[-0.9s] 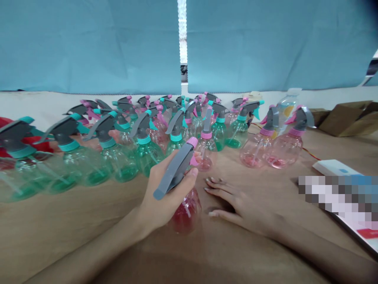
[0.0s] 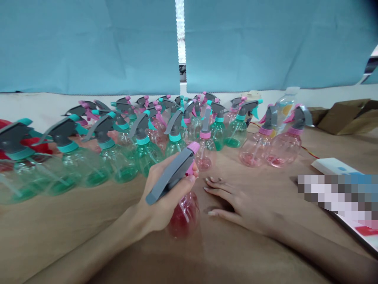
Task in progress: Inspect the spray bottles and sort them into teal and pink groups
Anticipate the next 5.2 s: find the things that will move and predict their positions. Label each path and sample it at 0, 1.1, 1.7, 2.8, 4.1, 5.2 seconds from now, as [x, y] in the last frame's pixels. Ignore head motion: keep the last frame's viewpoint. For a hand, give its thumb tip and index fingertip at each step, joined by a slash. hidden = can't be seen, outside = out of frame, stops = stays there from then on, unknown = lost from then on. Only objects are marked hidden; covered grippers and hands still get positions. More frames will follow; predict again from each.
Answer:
pink spray bottle with grey head: [181, 198] [227, 181] [235, 150] [229, 140] stops
pink spray bottle with grey head: [258, 142] [258, 142] [258, 142] [258, 142] [265, 151] [168, 209]
left hand: [194, 175]/[193, 180] [255, 160]/[244, 143] [221, 177]/[220, 169] [225, 201]/[227, 188] [231, 200]/[233, 190] [171, 187]/[179, 168]
right hand: [214, 216]/[205, 189] [223, 214]/[224, 179] [232, 160]/[238, 143] [229, 151]/[236, 135] [262, 156]/[268, 147] [185, 254]/[181, 192]

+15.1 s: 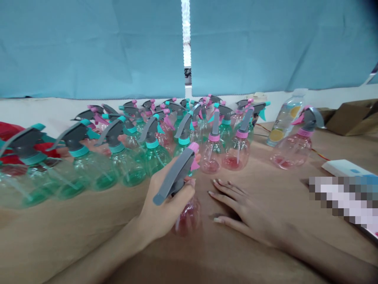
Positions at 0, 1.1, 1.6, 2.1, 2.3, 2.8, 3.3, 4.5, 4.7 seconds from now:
pink spray bottle with grey head: [185, 198] [185, 199] [185, 197] [186, 196] [191, 195] [231, 190] [279, 168] [263, 139] [263, 139]
left hand: [191, 181]/[196, 173] [192, 183]/[192, 177] [189, 181]/[189, 177] [191, 181]/[194, 172] [196, 178]/[202, 165] [249, 170]/[244, 150] [297, 184]/[273, 141] [253, 204]/[260, 192] [253, 205]/[260, 193]

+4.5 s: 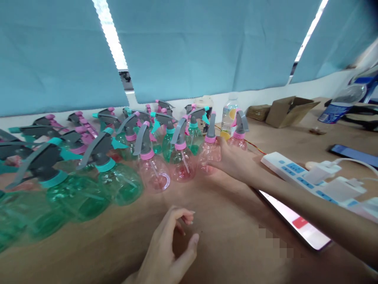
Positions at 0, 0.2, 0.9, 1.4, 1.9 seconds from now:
pink spray bottle with grey head: [239, 140] [239, 140] [239, 140] [250, 142] [175, 236]
left hand: [191, 234]/[194, 220] [191, 235]/[194, 221] [197, 218]/[202, 210] [207, 212]/[209, 204] [182, 228]/[156, 171]
right hand: [209, 159]/[215, 146] [207, 159]/[214, 142] [237, 146]/[246, 134] [243, 141]/[246, 136] [165, 258]/[172, 224]

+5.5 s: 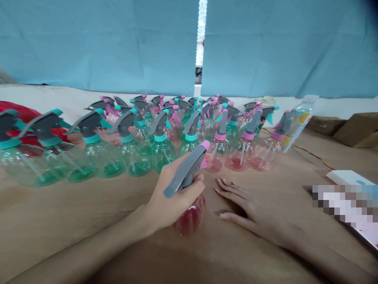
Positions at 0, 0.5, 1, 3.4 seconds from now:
left hand: [201, 176]/[204, 177] [201, 181]/[208, 171] [206, 183]/[211, 157] [200, 182]/[207, 161]

